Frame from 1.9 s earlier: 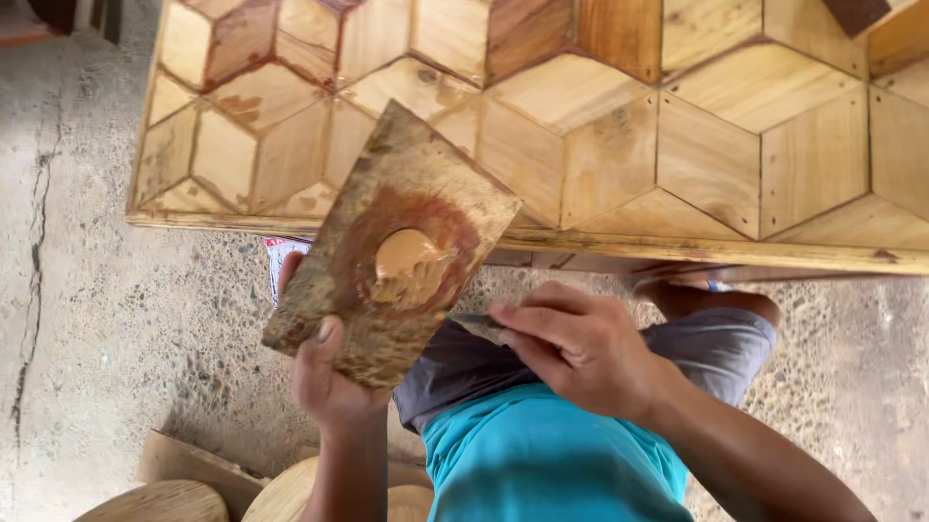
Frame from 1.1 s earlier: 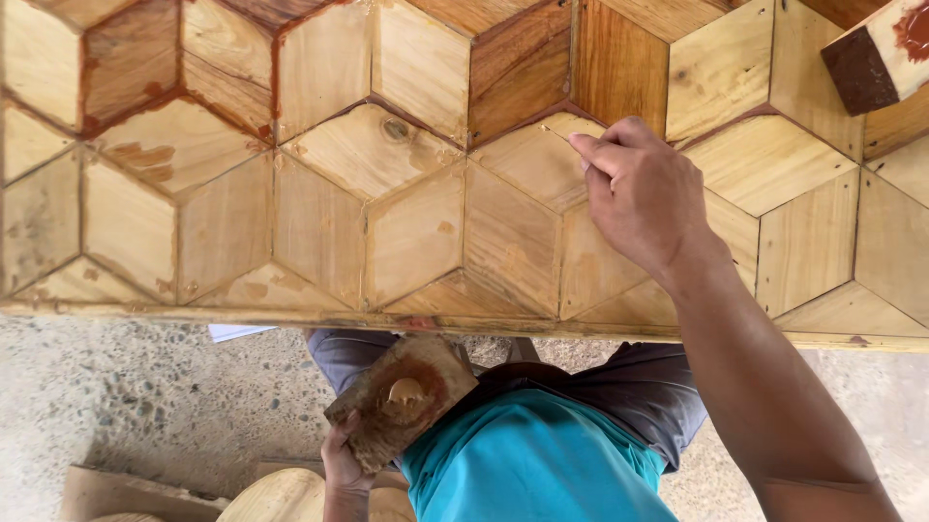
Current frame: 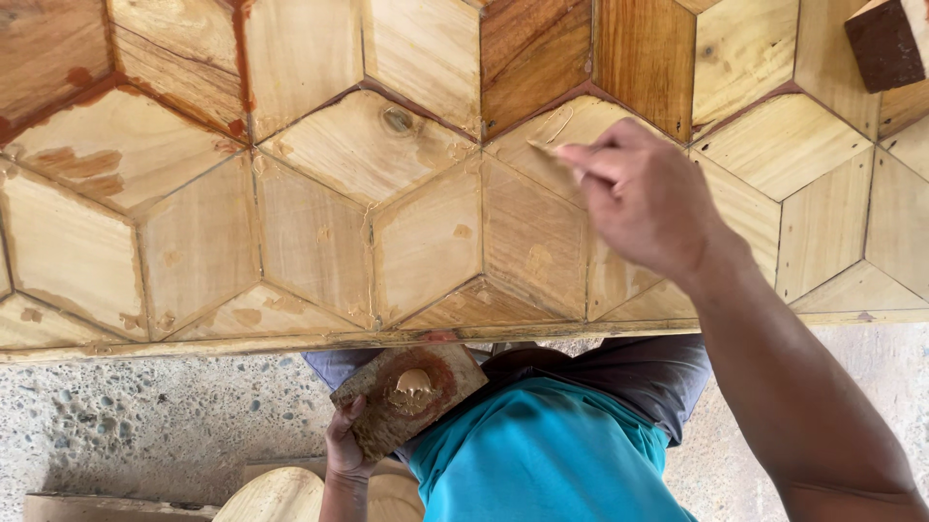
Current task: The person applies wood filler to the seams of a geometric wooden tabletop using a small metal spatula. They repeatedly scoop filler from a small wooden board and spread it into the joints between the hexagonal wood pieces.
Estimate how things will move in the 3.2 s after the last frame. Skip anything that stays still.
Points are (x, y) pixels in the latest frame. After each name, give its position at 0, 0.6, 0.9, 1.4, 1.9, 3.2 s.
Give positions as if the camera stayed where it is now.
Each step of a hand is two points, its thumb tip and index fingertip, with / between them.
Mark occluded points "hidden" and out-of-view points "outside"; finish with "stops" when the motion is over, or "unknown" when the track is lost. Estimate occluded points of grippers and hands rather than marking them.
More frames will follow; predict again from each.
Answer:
small wooden board with filler: (409, 394) (400, 401) (397, 396) (438, 449) (404, 432) (392, 398)
thin metal spatula: (559, 155) (560, 157) (549, 185) (605, 423) (504, 212) (463, 75)
left hand: (362, 384)/(376, 354) (353, 390)/(372, 364) (349, 390)/(366, 363) (356, 497)/(370, 444) (344, 452)/(363, 421) (336, 408)/(358, 385)
right hand: (578, 178)/(563, 162) (582, 176)/(566, 159) (575, 196)/(559, 178) (574, 454)/(548, 384) (507, 227)/(476, 195) (421, 136)/(397, 154)

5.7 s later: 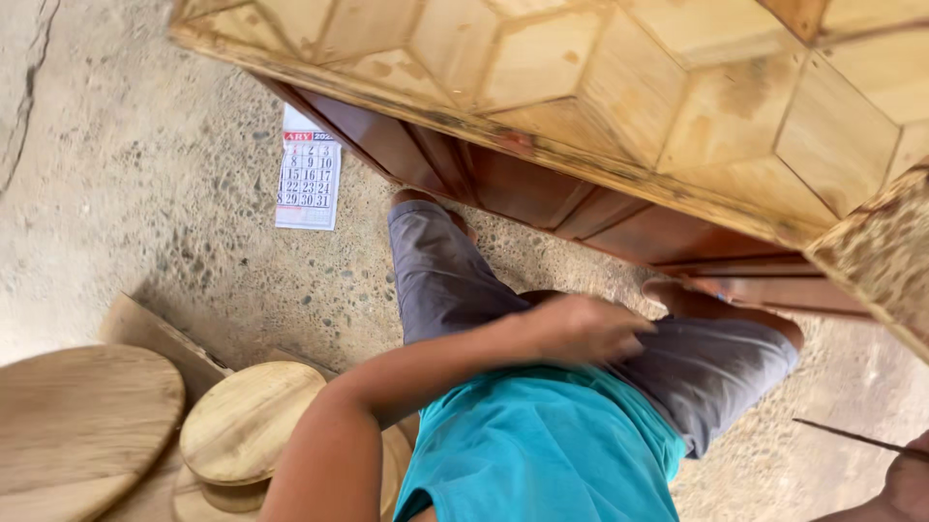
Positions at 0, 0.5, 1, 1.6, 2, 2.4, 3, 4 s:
small wooden board with filler: (885, 261) (873, 314) (862, 358) (605, 285) (601, 159) (588, 168) (462, 276) (473, 265)
thin metal spatula: (864, 438) (848, 482) (835, 521) (782, 391) (699, 243) (638, 212) (773, 274) (776, 265)
round brown stool: (543, 299) (581, 317) (586, 319) (583, 311) stops
left hand: (622, 354)/(635, 336) (590, 315)/(580, 292) (598, 314)/(585, 298) (521, 276)/(549, 246) (517, 210)/(518, 172) (502, 223)/(500, 172) (422, 260)/(441, 248) (447, 234)/(466, 233)

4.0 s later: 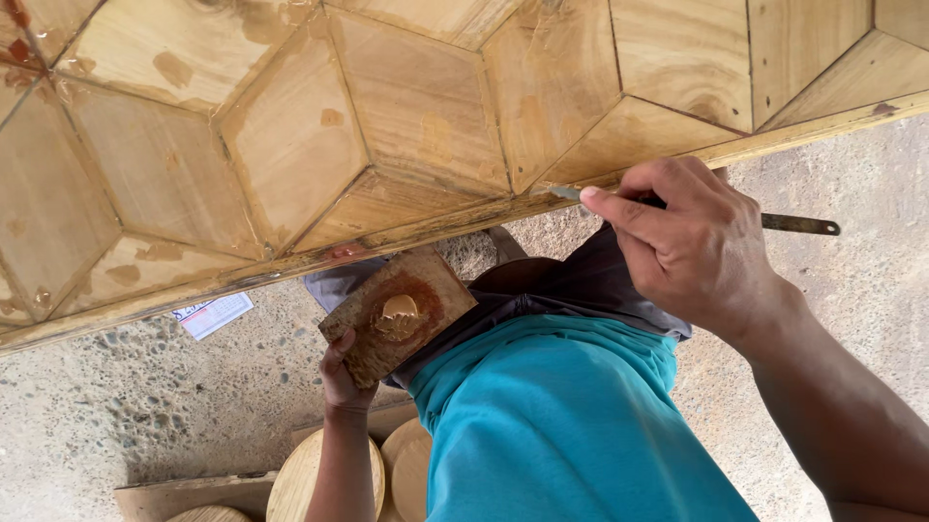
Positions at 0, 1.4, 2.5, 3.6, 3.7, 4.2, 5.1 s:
thin metal spatula: (682, 209) (643, 279) (645, 231) (682, 259) (642, 254) (799, 204) (775, 194)
right hand: (616, 206)/(592, 199) (607, 250)/(604, 220) (605, 216)/(595, 188) (623, 212)/(613, 183) (588, 219)/(579, 187) (704, 183)/(668, 165) (677, 180)/(645, 181)

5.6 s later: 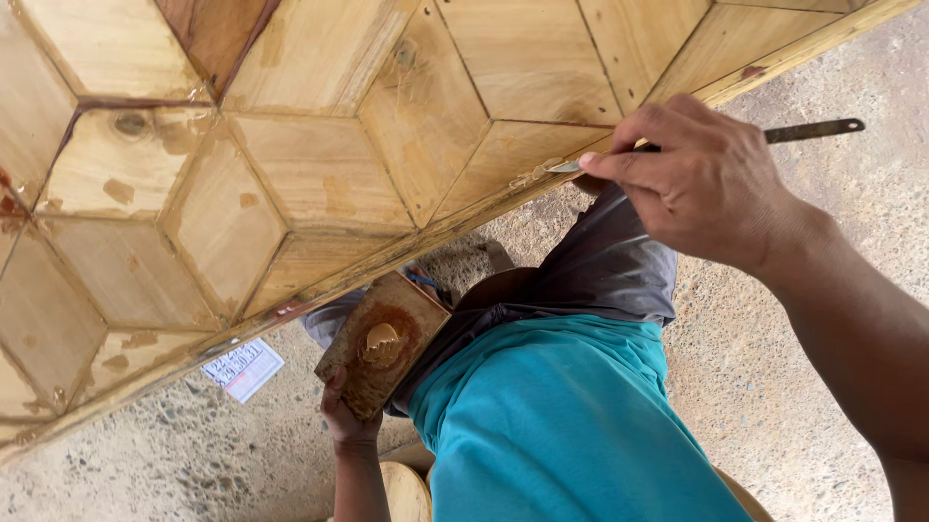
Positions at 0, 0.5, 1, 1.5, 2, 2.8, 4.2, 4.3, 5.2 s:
thin metal spatula: (700, 146) (738, 125) (638, 240) (584, 255) (581, 250) (659, 232) (754, 128) (774, 113) (658, 221)
right hand: (597, 160)/(575, 167) (630, 140)/(599, 150) (588, 207)/(584, 187) (544, 231)/(537, 212) (558, 216)/(548, 198) (600, 196)/(587, 175) (663, 128)/(639, 137) (665, 124)/(645, 130) (626, 179)/(617, 158)

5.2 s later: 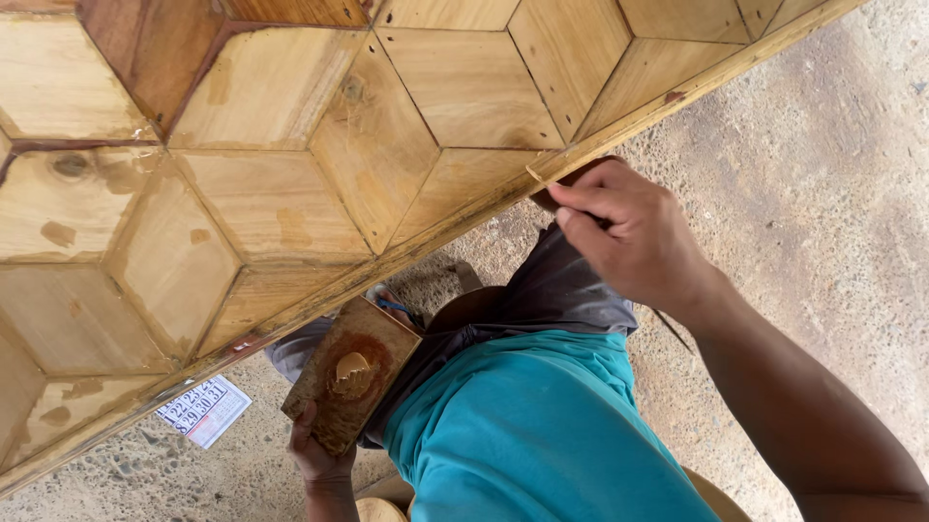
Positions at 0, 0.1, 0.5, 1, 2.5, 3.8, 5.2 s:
small wooden board with filler: (351, 374) (350, 374) (350, 374) (348, 397) (349, 428) (339, 381) (341, 380)
thin metal spatula: (605, 239) (636, 225) (624, 231) (609, 165) (608, 183) (565, 160) (607, 161)
left hand: (304, 386)/(317, 350) (302, 386)/(316, 351) (302, 386)/(317, 350) (302, 424)/(314, 384) (299, 479)/(302, 432) (291, 398)/(300, 365) (292, 396)/(304, 361)
right hand: (572, 202)/(563, 182) (573, 196)/(564, 177) (588, 198)/(578, 179) (559, 163)/(544, 148) (578, 173)/(564, 155) (488, 159)/(474, 140) (525, 147)/(511, 141)

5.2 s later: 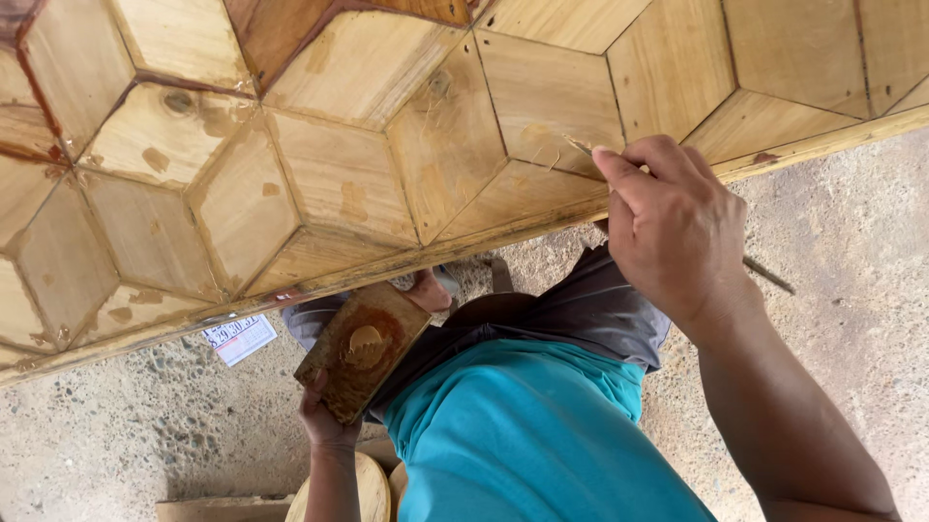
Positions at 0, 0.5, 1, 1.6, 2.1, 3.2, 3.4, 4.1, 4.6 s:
thin metal spatula: (675, 213) (640, 235) (684, 231) (673, 249) (672, 247) (684, 169) (637, 172) (657, 173) (638, 204)
left hand: (316, 353)/(334, 323) (316, 353)/(334, 321) (318, 351)/(335, 322) (317, 352)/(336, 323) (317, 354)/(332, 324) (317, 372)/(332, 345) (319, 372)/(333, 345) (319, 380)/(329, 348) (313, 365)/(333, 333)
right hand: (593, 179)/(581, 169) (583, 196)/(566, 186) (611, 198)/(602, 188) (600, 219)/(588, 202) (616, 209)/(595, 197) (614, 161)/(591, 155) (639, 174)/(618, 158) (580, 170)/(558, 160) (569, 187)/(554, 174)

